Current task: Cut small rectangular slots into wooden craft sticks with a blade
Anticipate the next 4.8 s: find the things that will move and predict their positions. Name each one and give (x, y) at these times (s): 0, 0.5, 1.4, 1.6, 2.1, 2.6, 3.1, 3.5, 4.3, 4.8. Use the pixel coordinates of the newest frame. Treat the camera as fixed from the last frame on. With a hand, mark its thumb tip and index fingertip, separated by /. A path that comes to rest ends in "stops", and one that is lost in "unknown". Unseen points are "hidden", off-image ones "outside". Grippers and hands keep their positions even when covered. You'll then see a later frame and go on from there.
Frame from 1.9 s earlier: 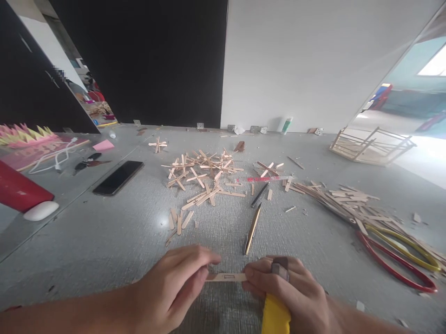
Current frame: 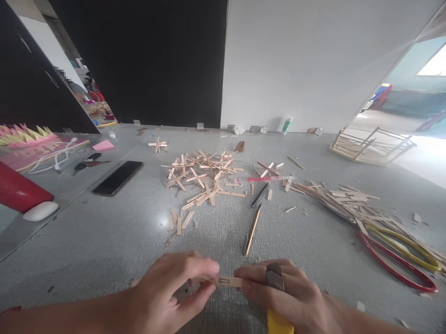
slotted wooden craft stick: (225, 281) (225, 279) (224, 278) (224, 276) (226, 262) (224, 268) (227, 262) (232, 265) (235, 267) (236, 268)
yellow utility knife: (279, 317) (278, 318) (277, 315) (276, 313) (279, 292) (305, 297) (317, 265) (299, 262) (298, 272) (298, 272)
left hand: (205, 280)/(219, 278) (213, 282)/(226, 280) (209, 284)/(221, 280) (210, 281)/(227, 267) (209, 266)/(223, 271) (208, 286)/(228, 272) (212, 301)/(238, 282) (225, 317)/(247, 283) (225, 326)/(255, 280) (225, 326)/(255, 282)
right hand: (282, 317)/(250, 301) (276, 311)/(245, 297) (275, 315)/(242, 293) (269, 305)/(243, 293) (254, 277)/(245, 265) (278, 294)/(233, 249) (254, 245)/(251, 247) (249, 253)/(251, 259) (242, 261)/(248, 268) (241, 262)/(248, 269)

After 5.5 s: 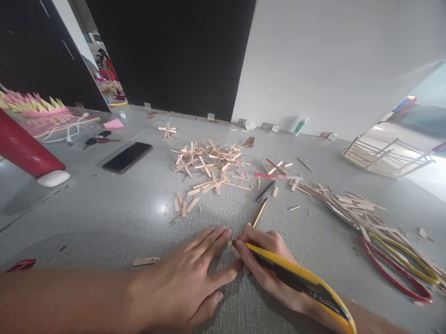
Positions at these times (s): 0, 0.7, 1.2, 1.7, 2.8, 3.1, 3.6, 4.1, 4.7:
yellow utility knife: (298, 279) (301, 285) (300, 269) (298, 267) (302, 280) (303, 281) (298, 270) (293, 276) (300, 276)
left hand: (221, 298)/(253, 268) (215, 298)/(254, 265) (213, 300)/(255, 267) (214, 299)/(254, 266) (221, 301)/(255, 270) (217, 302)/(255, 271) (219, 302)/(253, 272) (225, 304)/(257, 278) (229, 308)/(248, 279)
right hand: (240, 251)/(254, 262) (245, 258)/(260, 266) (242, 243)/(251, 259) (240, 242)/(251, 258) (242, 248)/(259, 266) (247, 247)/(258, 267) (243, 244)/(254, 264) (245, 246)/(257, 265) (244, 250)/(262, 267)

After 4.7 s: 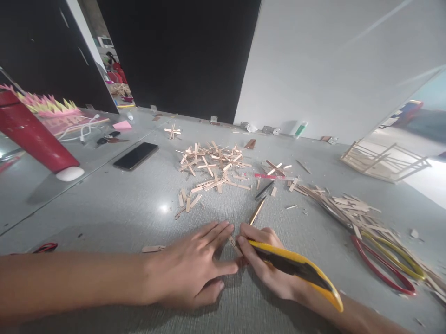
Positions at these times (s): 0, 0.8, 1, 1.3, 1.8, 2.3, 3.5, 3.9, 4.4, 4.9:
yellow utility knife: (293, 264) (291, 257) (289, 256) (284, 260) (291, 265) (292, 254) hidden (294, 260) (299, 258) (297, 257)
left hand: (228, 293)/(246, 269) (229, 294)/(249, 267) (229, 295)/(248, 266) (229, 294)/(243, 269) (228, 294)/(243, 270) (231, 295)/(247, 265) (235, 292)/(253, 259) stops

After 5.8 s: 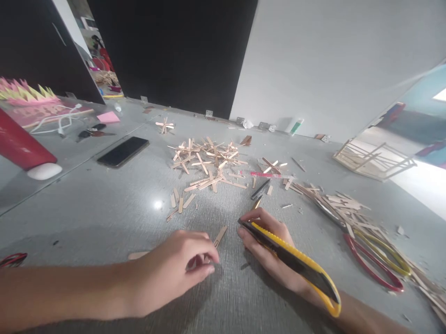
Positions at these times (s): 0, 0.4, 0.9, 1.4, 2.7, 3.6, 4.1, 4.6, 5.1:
slotted wooden craft stick: (215, 244) (221, 242) (232, 246) stops
yellow utility knife: (293, 259) (300, 247) (292, 256) (288, 260) (284, 269) (288, 261) (285, 258) (280, 270) (288, 261)
left hand: (212, 264)/(219, 270) (211, 270)/(229, 268) (224, 288)/(250, 261) (225, 283)/(251, 256) (229, 289)/(248, 263) (225, 287)/(245, 261) (225, 286)/(244, 261) (226, 284)/(244, 260) (226, 285)/(250, 257)
right hand: (247, 234)/(249, 231) (255, 225)/(251, 232) (244, 237)/(248, 249) (242, 242)/(244, 251) (240, 244)/(249, 256) (241, 238)/(245, 251) (240, 236)/(246, 251) (235, 239)/(250, 255) (239, 235)/(253, 255)

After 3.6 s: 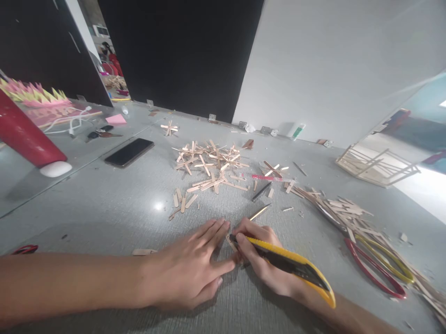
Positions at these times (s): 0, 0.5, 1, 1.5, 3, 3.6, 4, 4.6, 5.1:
slotted wooden craft stick: (233, 244) (232, 244) (231, 243) (232, 243) (232, 243) (232, 242) (232, 242) (213, 234) (216, 228)
yellow utility knife: (288, 262) (284, 258) (280, 271) (289, 262) (288, 258) (287, 263) (289, 266) (276, 280) (283, 229)
left hand: (225, 285)/(245, 261) (225, 285)/(245, 261) (226, 283)/(244, 260) (226, 284)/(250, 257) (227, 284)/(248, 259) (227, 284)/(246, 259) (227, 285)/(247, 257) (204, 236)/(208, 247) (212, 236)/(213, 245)
right hand: (241, 238)/(245, 251) (241, 236)/(247, 251) (236, 239)/(250, 255) (239, 234)/(254, 255) (240, 234)/(251, 255) (241, 237)/(252, 258) (241, 239)/(250, 258) (248, 253)/(240, 248) (311, 220)/(296, 218)

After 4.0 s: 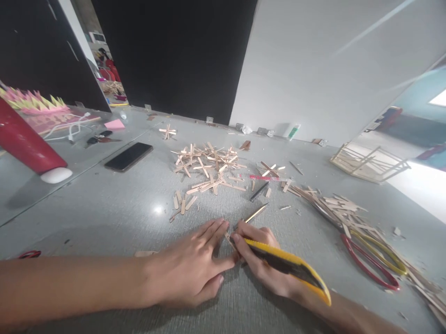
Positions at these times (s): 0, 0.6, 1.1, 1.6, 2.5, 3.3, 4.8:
slotted wooden craft stick: (231, 242) (213, 235) (215, 229) (221, 225) (227, 242) (214, 231) (216, 233)
yellow utility knife: (285, 262) (273, 276) (281, 228) (296, 208) stops
gold and black pen: (254, 215) (254, 215) (254, 215) (253, 215) (263, 203) (248, 222) (240, 235)
left hand: (228, 284)/(246, 256) (204, 237)/(208, 247) (213, 237)/(213, 246) (210, 238)/(223, 247) (217, 245)/(232, 242) (213, 235)/(209, 242) (219, 238)/(205, 250)
right hand: (240, 239)/(250, 257) (247, 252)/(240, 247) (308, 219)/(294, 217) (271, 214)/(265, 213) (269, 214)/(255, 209) (257, 238)/(241, 223) (264, 254)/(236, 233)

